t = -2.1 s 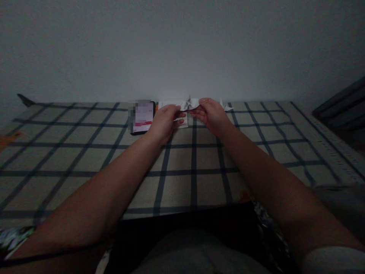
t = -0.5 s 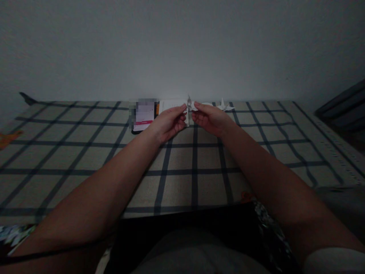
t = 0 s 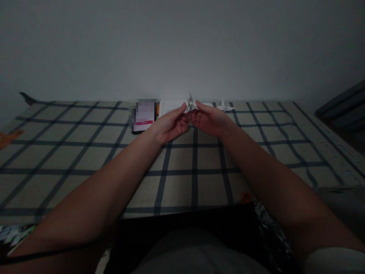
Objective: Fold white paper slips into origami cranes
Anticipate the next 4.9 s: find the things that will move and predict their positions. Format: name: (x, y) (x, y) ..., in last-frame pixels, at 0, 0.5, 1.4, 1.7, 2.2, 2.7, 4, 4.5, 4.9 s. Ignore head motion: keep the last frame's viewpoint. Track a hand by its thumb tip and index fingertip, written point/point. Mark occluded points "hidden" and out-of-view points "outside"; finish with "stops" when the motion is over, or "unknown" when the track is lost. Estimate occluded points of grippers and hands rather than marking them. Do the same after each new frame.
white paper origami crane: (190, 105) (191, 108) (190, 108) (190, 107) (190, 107) (189, 106) (190, 112) stops
left hand: (188, 103)/(188, 108) (190, 106)/(189, 110) (188, 106)/(185, 100) (187, 106)/(186, 101) (184, 107)/(187, 98) (185, 107)/(186, 100) (192, 110)/(188, 111) (192, 110)/(186, 113) (190, 111)/(186, 112)
right hand: (191, 100)/(190, 106) (191, 102)/(191, 108) (189, 102)/(190, 107) (189, 102)/(188, 106) (191, 103)/(188, 106) (190, 102)/(188, 107) (186, 108)/(192, 111) stops

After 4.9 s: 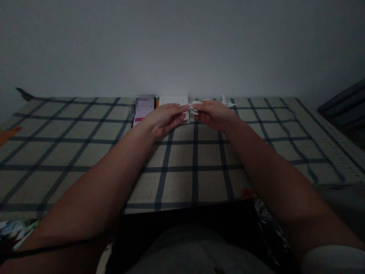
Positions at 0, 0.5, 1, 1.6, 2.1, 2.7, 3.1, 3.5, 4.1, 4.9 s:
white paper origami crane: (190, 108) (191, 110) (190, 111) (185, 106) (185, 110) (187, 111) (187, 115) (189, 113) (184, 111) (184, 111)
left hand: (190, 107)/(186, 107) (189, 107)/(187, 108) (187, 103)/(185, 107) (178, 99)/(176, 108) (184, 96)/(181, 102) (191, 108)/(187, 111) (189, 112)/(191, 114) (176, 86)/(180, 95) (188, 107)/(186, 109) (191, 108)/(188, 109)
right hand: (187, 105)/(193, 107) (190, 106)/(194, 107) (189, 110)/(192, 110) (193, 93)/(193, 97) (188, 104)/(191, 109) (190, 105)/(189, 107) (188, 106)/(191, 110) (188, 104)/(193, 107) (187, 108)/(191, 105) (189, 110)/(194, 110)

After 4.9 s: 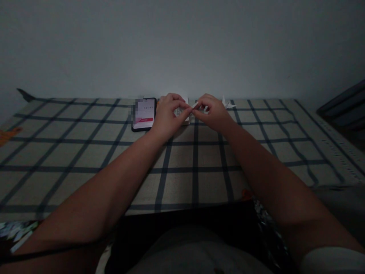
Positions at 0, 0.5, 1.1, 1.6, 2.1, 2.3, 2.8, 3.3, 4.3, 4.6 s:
white paper origami crane: (185, 113) (190, 108) (191, 105) (191, 106) (189, 104) (189, 103) (189, 103) (189, 103) (189, 103) (185, 112)
left hand: (191, 109)/(189, 110) (185, 104)/(179, 98) (191, 109)/(187, 100) (193, 110)/(186, 104) (189, 111)/(184, 103) (189, 110)/(183, 102) (192, 112)/(183, 102) (193, 109)/(184, 102) (189, 110)/(182, 100) unknown
right hand: (190, 111)/(195, 111) (193, 105)/(195, 106) (195, 110)/(192, 110) (197, 111)/(193, 113) (194, 108)/(192, 108) (195, 108)/(191, 107) (196, 109)/(191, 109) (193, 108)/(191, 107) (197, 104)/(193, 104) (196, 109)/(190, 110)

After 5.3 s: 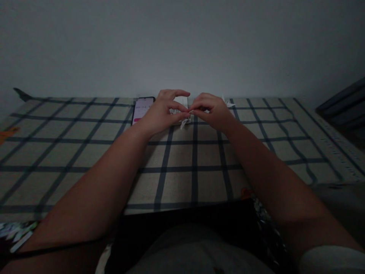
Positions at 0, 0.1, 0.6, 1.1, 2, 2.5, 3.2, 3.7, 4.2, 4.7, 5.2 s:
white paper origami crane: (186, 119) (186, 119) (186, 118) (186, 117) (187, 104) (188, 104) (188, 110) (188, 108) stops
left hand: (191, 116)/(189, 114) (190, 116)/(189, 114) (189, 117)/(188, 116) (189, 118)/(189, 117) (191, 103)/(188, 110) (195, 105)/(188, 115) (183, 113)/(184, 115) (182, 111)/(184, 107) (189, 102)/(183, 108) stops
right hand: (189, 114)/(188, 111) (189, 113)/(188, 110) (190, 114)/(187, 112) (189, 114)/(189, 113) (193, 103)/(193, 101) (194, 108)/(191, 109) (195, 109)/(191, 109) (188, 104)/(195, 108) stops

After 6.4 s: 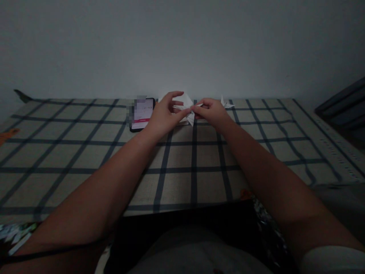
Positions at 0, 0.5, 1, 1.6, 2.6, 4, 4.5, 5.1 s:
white paper origami crane: (190, 109) (184, 113) (184, 118) (184, 118) (186, 120) (187, 125) (187, 121) (186, 120)
left hand: (190, 112)/(186, 99) (186, 111)/(184, 110) (192, 116)/(186, 119) (189, 115)/(187, 114) (189, 112)/(189, 111) (190, 123)/(192, 122) (190, 118)/(191, 119) (189, 116)/(189, 117)
right hand: (187, 106)/(194, 109) (193, 109)/(191, 106) (191, 113)/(188, 113) (192, 112)/(191, 114) (192, 112)/(191, 113) (189, 119)/(191, 120) (190, 112)/(192, 114) (188, 115)/(187, 112)

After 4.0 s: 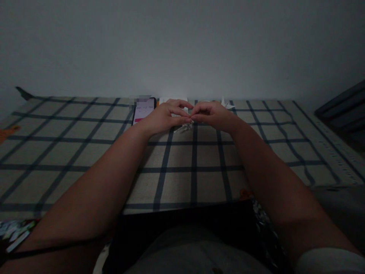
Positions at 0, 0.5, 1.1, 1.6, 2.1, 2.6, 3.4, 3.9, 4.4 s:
white paper origami crane: (188, 125) (188, 121) (187, 120) (191, 113) (186, 110) (188, 107) stops
left hand: (191, 123)/(193, 122) (191, 118)/(192, 119) (191, 116)/(190, 117) (181, 102)/(181, 100) (182, 101)/(178, 94) (188, 105)/(184, 99) (187, 101)/(186, 97) (186, 99)/(185, 97) (185, 95)/(183, 99)
right hand: (190, 119)/(192, 120) (191, 113)/(193, 115) (189, 115)/(188, 112) (197, 103)/(194, 104) (191, 112)/(190, 113) (193, 109)/(193, 108) (192, 108)/(191, 107) stops

